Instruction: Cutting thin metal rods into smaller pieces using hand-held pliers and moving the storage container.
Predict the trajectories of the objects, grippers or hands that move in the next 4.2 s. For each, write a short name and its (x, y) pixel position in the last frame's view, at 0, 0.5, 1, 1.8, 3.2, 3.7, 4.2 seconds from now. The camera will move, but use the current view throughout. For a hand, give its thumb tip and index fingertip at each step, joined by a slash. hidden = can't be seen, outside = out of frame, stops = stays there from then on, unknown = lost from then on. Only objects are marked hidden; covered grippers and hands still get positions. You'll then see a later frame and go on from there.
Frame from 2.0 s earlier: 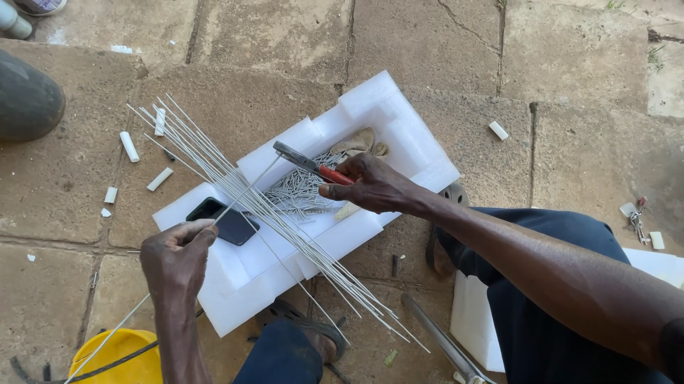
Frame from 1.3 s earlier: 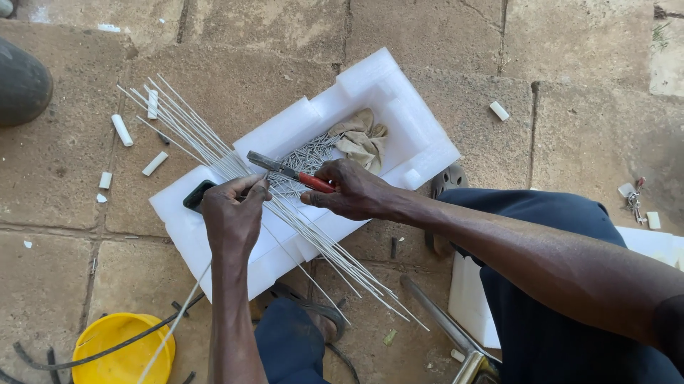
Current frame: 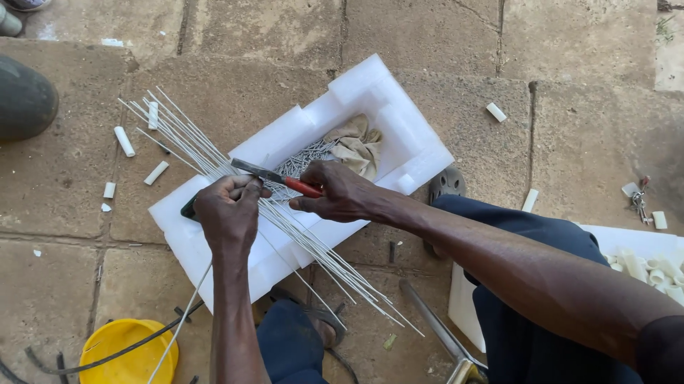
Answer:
red-handled pliers: (284, 181) (292, 181) (284, 180) (298, 181) (299, 180) (306, 173) (311, 181)
right hand: (293, 201)/(316, 202) (297, 201)/(316, 206) (288, 201)/(296, 181) (298, 191)/(304, 197) (308, 199)/(306, 191) (312, 196)/(312, 188) (311, 199)/(306, 196)

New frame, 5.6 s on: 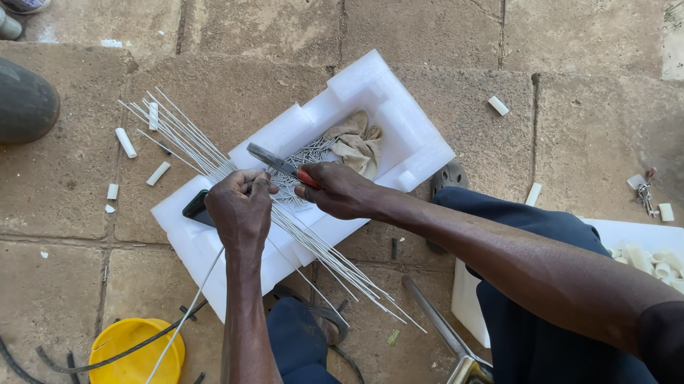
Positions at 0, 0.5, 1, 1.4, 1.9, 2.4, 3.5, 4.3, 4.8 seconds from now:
red-handled pliers: (297, 174) (297, 179) (299, 186) (304, 180) (300, 201) (297, 180) (307, 183) (302, 184) (302, 178)
long thin metal rod: (207, 277) (204, 276) (197, 279) (188, 280) (197, 284) (217, 292) (204, 276) (188, 283) (188, 278)
left hand: (263, 179)/(268, 176) (265, 178)/(272, 179) (265, 180)/(270, 177) (248, 186)/(252, 182) (249, 174)/(252, 173) (249, 185)/(255, 186) (244, 184)/(250, 180) (252, 183)/(249, 177) (263, 180)/(263, 174)
right hand: (296, 185)/(303, 190) (297, 194)/(305, 196) (299, 199)/(305, 205) (304, 191)/(310, 198) (293, 197)/(288, 219) (314, 197)/(312, 188) (306, 197)/(308, 194) (304, 194)/(306, 201) (301, 188)/(307, 196)

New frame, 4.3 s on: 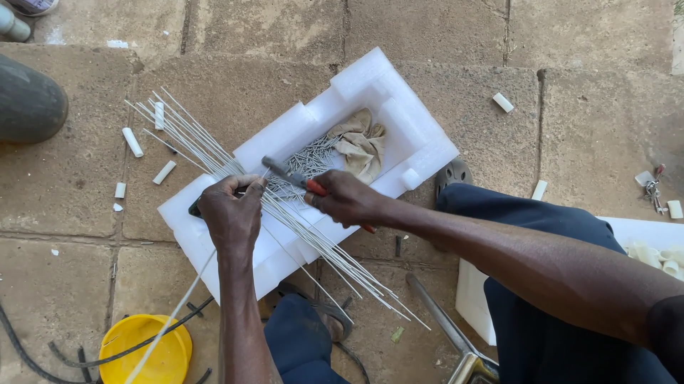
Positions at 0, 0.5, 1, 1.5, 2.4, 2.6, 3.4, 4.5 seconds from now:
red-handled pliers: (308, 183) (307, 177) (304, 181) (301, 190) (304, 198) (307, 184) (309, 201) (305, 203)
long thin metal rod: (197, 281) (197, 276) (195, 274) (192, 278) (205, 304) (195, 279) (215, 280) (187, 276)
left hand: (258, 183)/(255, 177) (269, 179)/(269, 173) (269, 176)/(267, 180) (260, 184)/(262, 183) (256, 174)/(254, 175) (255, 190)/(261, 198) (259, 188)/(259, 178) (267, 190)/(267, 183)
right hand: (310, 193)/(312, 200) (307, 187)/(312, 195) (305, 194)/(312, 201) (298, 202)/(304, 212) (297, 199)/(296, 220) (322, 198)/(320, 191) (304, 217)/(302, 219) (303, 213)/(310, 224)

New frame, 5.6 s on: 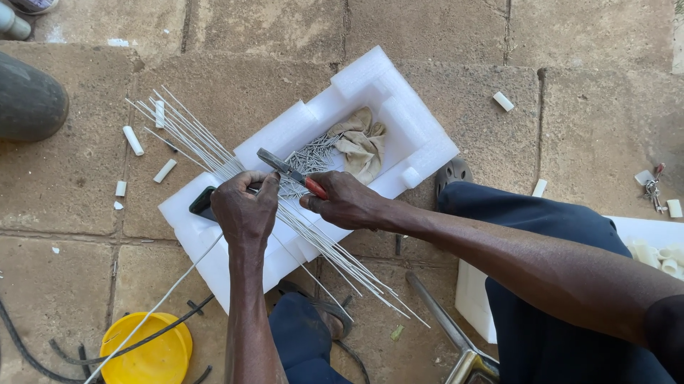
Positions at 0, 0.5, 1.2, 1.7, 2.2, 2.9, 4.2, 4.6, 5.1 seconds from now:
red-handled pliers: (305, 181) (307, 191) (312, 190) (302, 201) (312, 190) (312, 199) (310, 188) stops
long thin metal rod: (188, 272) (164, 285) (180, 280) (200, 285) (200, 281) (219, 264) (188, 265) stops
left hand: (272, 180)/(271, 179) (273, 182)/(275, 180) (260, 183)/(261, 177) (256, 169)/(255, 169) (269, 184)/(272, 183) (261, 187)/(262, 175) (276, 185)/(274, 183) (278, 185)/(278, 181) (267, 185)/(268, 182)
right hand: (305, 198)/(309, 198) (306, 209)/(311, 215) (311, 198)/(313, 204) (299, 195)/(292, 217) (319, 204)/(321, 206) (306, 210)/(308, 215) (307, 198)/(309, 204) (306, 213)/(311, 212) (311, 205)/(312, 208)

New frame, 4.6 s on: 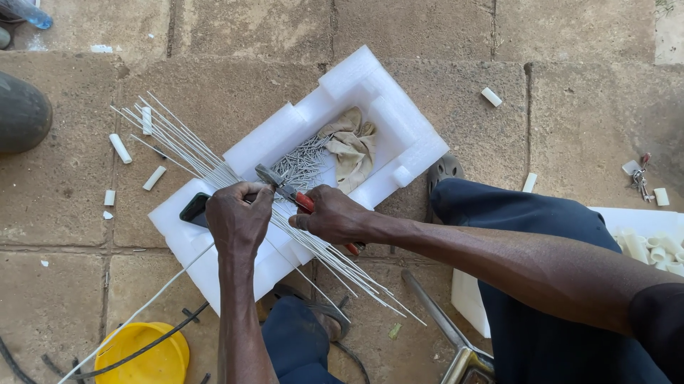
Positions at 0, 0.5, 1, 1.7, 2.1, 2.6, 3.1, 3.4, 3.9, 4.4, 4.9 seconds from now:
long thin metal rod: (172, 281) (177, 281) (170, 284) (171, 290) (228, 186) (205, 278) (202, 282) (194, 282) (179, 282) stops
left hand: (266, 191)/(267, 187) (255, 192)/(257, 188) (238, 190)/(239, 187) (240, 199)/(247, 206) (246, 181)/(248, 186) (245, 188)/(248, 187) (250, 194)/(250, 181) (253, 195)/(252, 185) (256, 192)/(258, 186) (265, 192)/(263, 189) (264, 192)/(261, 190)
right hand: (296, 218)/(301, 217) (301, 210)/(302, 213) (297, 206)/(302, 214) (315, 205)/(310, 195) (291, 211)/(285, 226) (295, 193)/(286, 214) (297, 215)/(299, 217) (294, 215)/(298, 222) (296, 205)/(300, 213) (295, 206)/(300, 212) (298, 202)/(303, 208)

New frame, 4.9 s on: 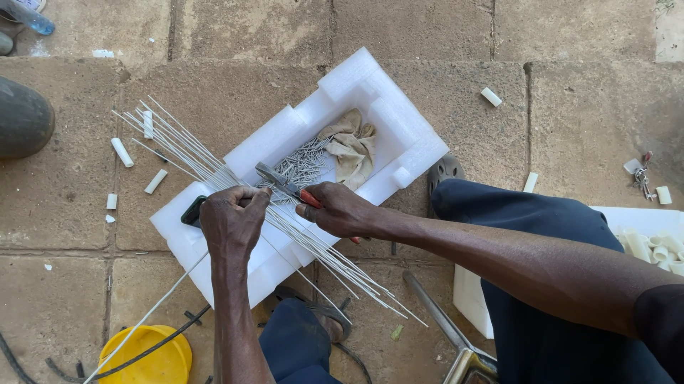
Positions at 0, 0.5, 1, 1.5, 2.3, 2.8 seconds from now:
red-handled pliers: (300, 195) (298, 196) (298, 196) (297, 201) (292, 210) (299, 193)
long thin metal rod: (177, 284) (182, 283) (194, 278) (191, 279) (185, 286) (190, 288)
left hand: (264, 194)/(261, 192) (266, 193)/(265, 188) (267, 192)/(266, 187) (260, 194)/(263, 190) (237, 182)/(237, 182) (243, 199)/(249, 204)
right hand: (299, 203)/(303, 209) (297, 207)/(302, 208) (298, 217)/(305, 218) (299, 213)/(300, 216) (287, 205)/(278, 229) (310, 207)/(311, 200)

